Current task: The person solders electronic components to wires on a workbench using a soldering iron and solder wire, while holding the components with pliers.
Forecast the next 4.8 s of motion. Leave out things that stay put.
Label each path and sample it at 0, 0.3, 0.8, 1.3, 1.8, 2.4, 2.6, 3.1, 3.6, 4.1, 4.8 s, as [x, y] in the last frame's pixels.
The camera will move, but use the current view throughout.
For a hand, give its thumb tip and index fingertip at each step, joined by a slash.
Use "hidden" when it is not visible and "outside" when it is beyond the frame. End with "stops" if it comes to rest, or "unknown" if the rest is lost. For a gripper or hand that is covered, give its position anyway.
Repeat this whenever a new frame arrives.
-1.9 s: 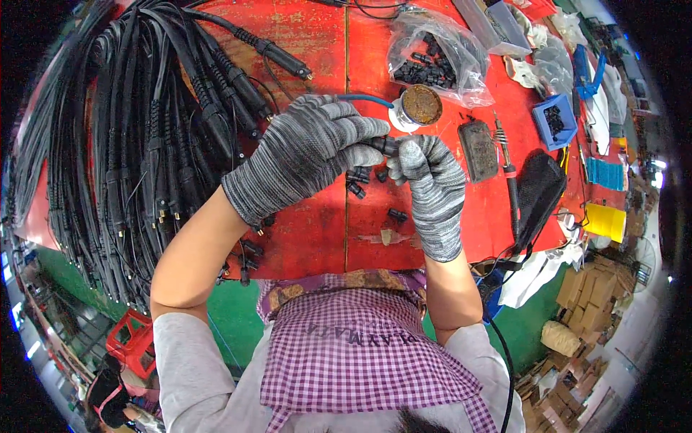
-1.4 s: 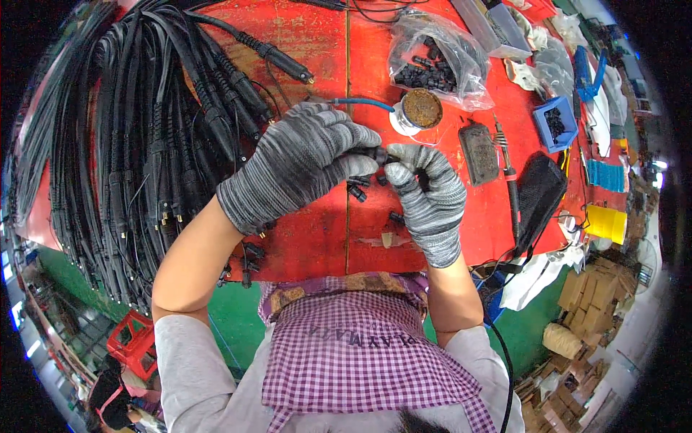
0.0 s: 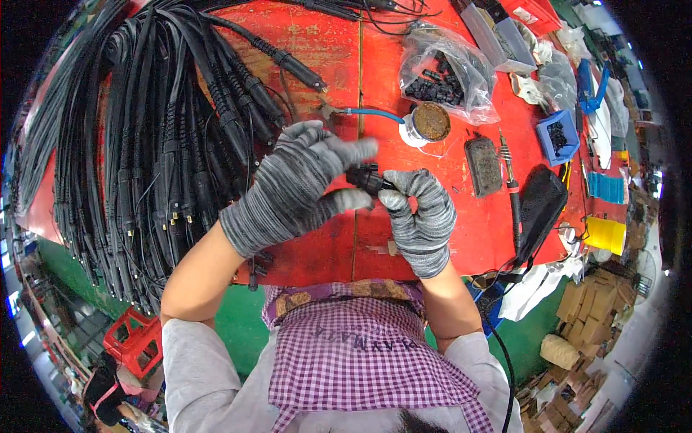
left hand: [360, 194]/[367, 159] [357, 195]/[367, 161] [353, 190]/[365, 160] [355, 191]/[367, 163] [359, 194]/[368, 167] [341, 185]/[354, 160] [345, 190]/[357, 166] [343, 188]/[348, 166] [347, 187]/[353, 164] [343, 186]/[347, 162] [341, 194]/[341, 172]
right hand: [376, 195]/[391, 182] [374, 196]/[389, 182] [372, 198]/[387, 182] [372, 195]/[391, 179] [368, 194]/[382, 186] [370, 189]/[384, 179] [367, 192]/[383, 182] [369, 187]/[381, 180] [365, 190]/[377, 181] [367, 185]/[377, 178] [364, 187]/[370, 184]

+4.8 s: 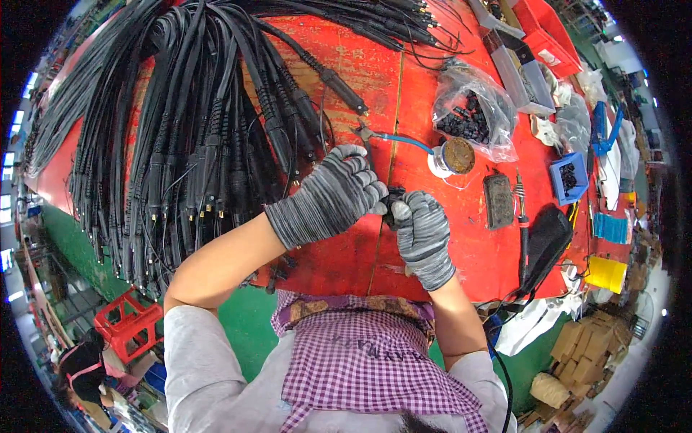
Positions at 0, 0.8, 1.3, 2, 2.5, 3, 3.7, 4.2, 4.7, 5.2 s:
black cable with round connector: [389, 199] [387, 202] [376, 195] [376, 87] [379, 82] [250, 120] [285, 265] [294, 256] hidden hidden
left hand: [374, 211]/[377, 192] [374, 205]/[380, 190] [363, 206]/[366, 187] [360, 76]/[378, 61] [370, 73]/[370, 72] [235, 129]/[254, 119] [280, 274]/[290, 254] [336, 155]/[330, 143] [314, 186]/[316, 168] [354, 167]/[349, 164]
right hand: [396, 208]/[401, 206] [394, 208]/[398, 209] [391, 204]/[393, 203] [429, 269]/[433, 263] [425, 273]/[427, 272] [389, 256]/[393, 250] [373, 271]/[376, 265] [376, 285]/[380, 280] [370, 286]/[374, 281] [394, 278]/[399, 274]

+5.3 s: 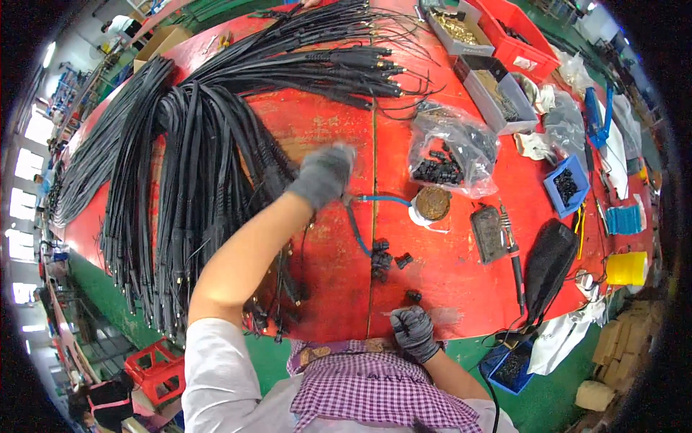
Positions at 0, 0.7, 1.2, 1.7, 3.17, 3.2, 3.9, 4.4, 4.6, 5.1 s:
black cable with thin stripped lead: hidden [324, 151] [295, 225] [337, 246] [341, 251] [341, 250] [340, 249] [343, 248] [342, 246] [321, 244]
black connector housing: [403, 261] [403, 261] [403, 261] [398, 262] [379, 245] [379, 245] [388, 242] [374, 241] [368, 242] [335, 240]
left hand: [343, 169]/[341, 163] [315, 164]/[309, 160] [267, 238]/[263, 232] [325, 254]/[331, 240] [325, 255]/[331, 248] [326, 255]/[331, 248] [323, 254]/[330, 247] [321, 254]/[328, 247] [322, 252]/[330, 243] [326, 254]/[330, 229]
right hand: [393, 320]/[396, 317] [384, 318]/[387, 314] [392, 317]/[395, 315] [407, 269]/[406, 256] [378, 253]/[394, 224] [378, 253]/[394, 224] [387, 250]/[403, 215] [373, 250]/[387, 215] [367, 250]/[380, 215] [338, 249]/[351, 217]

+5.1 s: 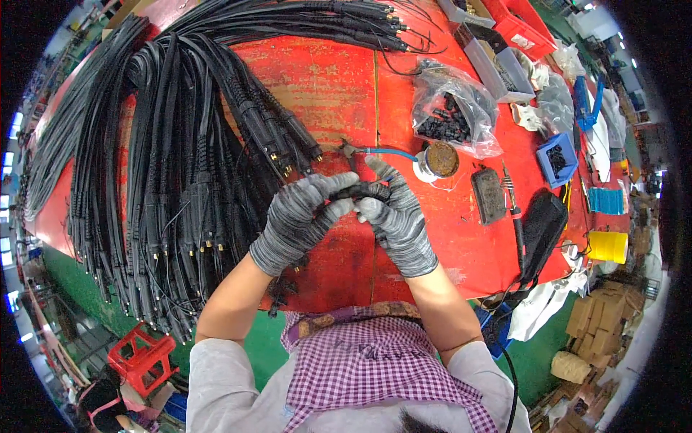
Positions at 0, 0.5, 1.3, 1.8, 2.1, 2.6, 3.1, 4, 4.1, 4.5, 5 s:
black cable with thin stripped lead: [337, 196] [342, 188] [364, 188] [367, 181] [368, 181] [361, 187] [362, 182] [358, 186] [360, 186] [364, 192] [368, 198]
black connector housing: [355, 192] [332, 191] hidden hidden hidden hidden hidden hidden hidden hidden hidden
left hand: [344, 209]/[351, 179] [336, 205]/[337, 178] [363, 200]/[372, 177] [361, 196]/[363, 183] [355, 191]/[364, 186] [349, 197]/[354, 193] [355, 199]/[358, 186] [348, 195]/[355, 187] [348, 194]/[356, 188] [353, 204]/[357, 196] [356, 208]/[359, 204]
right hand: [361, 201]/[369, 167] [357, 187]/[356, 178] [372, 193]/[374, 187] [377, 188]/[375, 178] [378, 194]/[376, 182] [372, 191]/[369, 183] [372, 182]/[368, 180] [365, 189]/[367, 184] [368, 189]/[367, 183] [374, 194]/[376, 183] [414, 175]/[411, 169]

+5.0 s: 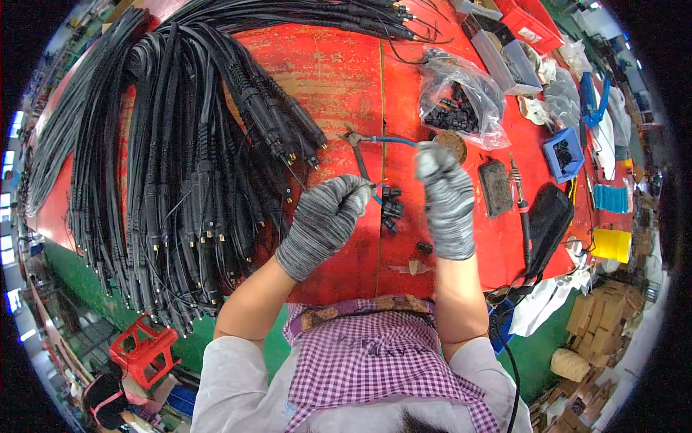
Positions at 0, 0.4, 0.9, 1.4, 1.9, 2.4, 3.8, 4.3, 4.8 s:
black cable with thin stripped lead: [373, 186] [369, 184] [380, 181] [389, 174] [387, 174] [387, 174] [374, 178] [373, 180] [355, 187]
round tin of brown flux: [451, 146] [451, 146] [446, 153] [419, 168] [418, 169] [415, 170] [459, 160] [447, 148] [447, 150]
left hand: [361, 195]/[364, 192] [356, 190]/[362, 188] [368, 187]/[372, 185] [380, 178]/[375, 179] [375, 178]/[371, 178] [380, 176]/[371, 181] [361, 187]/[366, 187] [360, 188]/[367, 187] [345, 192]/[350, 194]
right hand: [421, 162]/[418, 157] [435, 175]/[477, 153] [426, 166]/[468, 139] [407, 186]/[445, 146] [405, 188]/[442, 146] [400, 189]/[438, 149] [441, 169]/[474, 149] [434, 159]/[462, 143] [431, 212]/[429, 205]

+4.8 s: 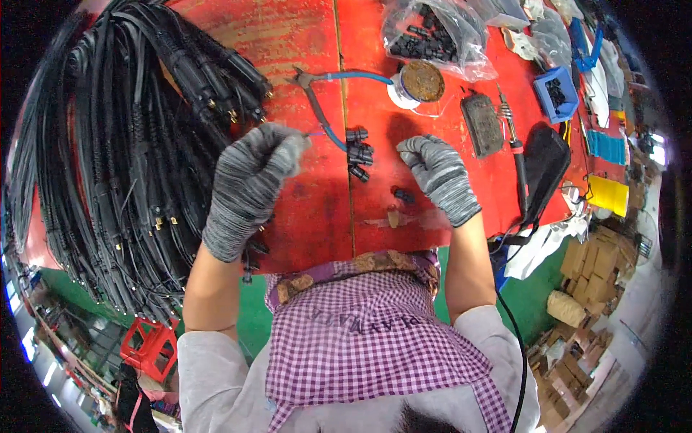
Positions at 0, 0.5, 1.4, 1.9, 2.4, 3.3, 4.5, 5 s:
black cable with thin stripped lead: [307, 135] [310, 134] [295, 132] [281, 130] [293, 118] [294, 120] [282, 120] [283, 121]
left hand: [294, 144]/[302, 144] [296, 143]/[302, 144] [286, 135]/[287, 137] [272, 133]/[270, 139] [285, 120]/[284, 127] [282, 122]/[284, 122] [272, 121]/[272, 132] [273, 121]/[272, 128]
right hand: [410, 155]/[407, 147] [400, 203]/[404, 188] [558, 248]/[560, 247] [547, 89]/[554, 82] [540, 81]/[550, 76] [535, 81]/[542, 77] [560, 74]/[557, 77] [599, 111]/[595, 108]

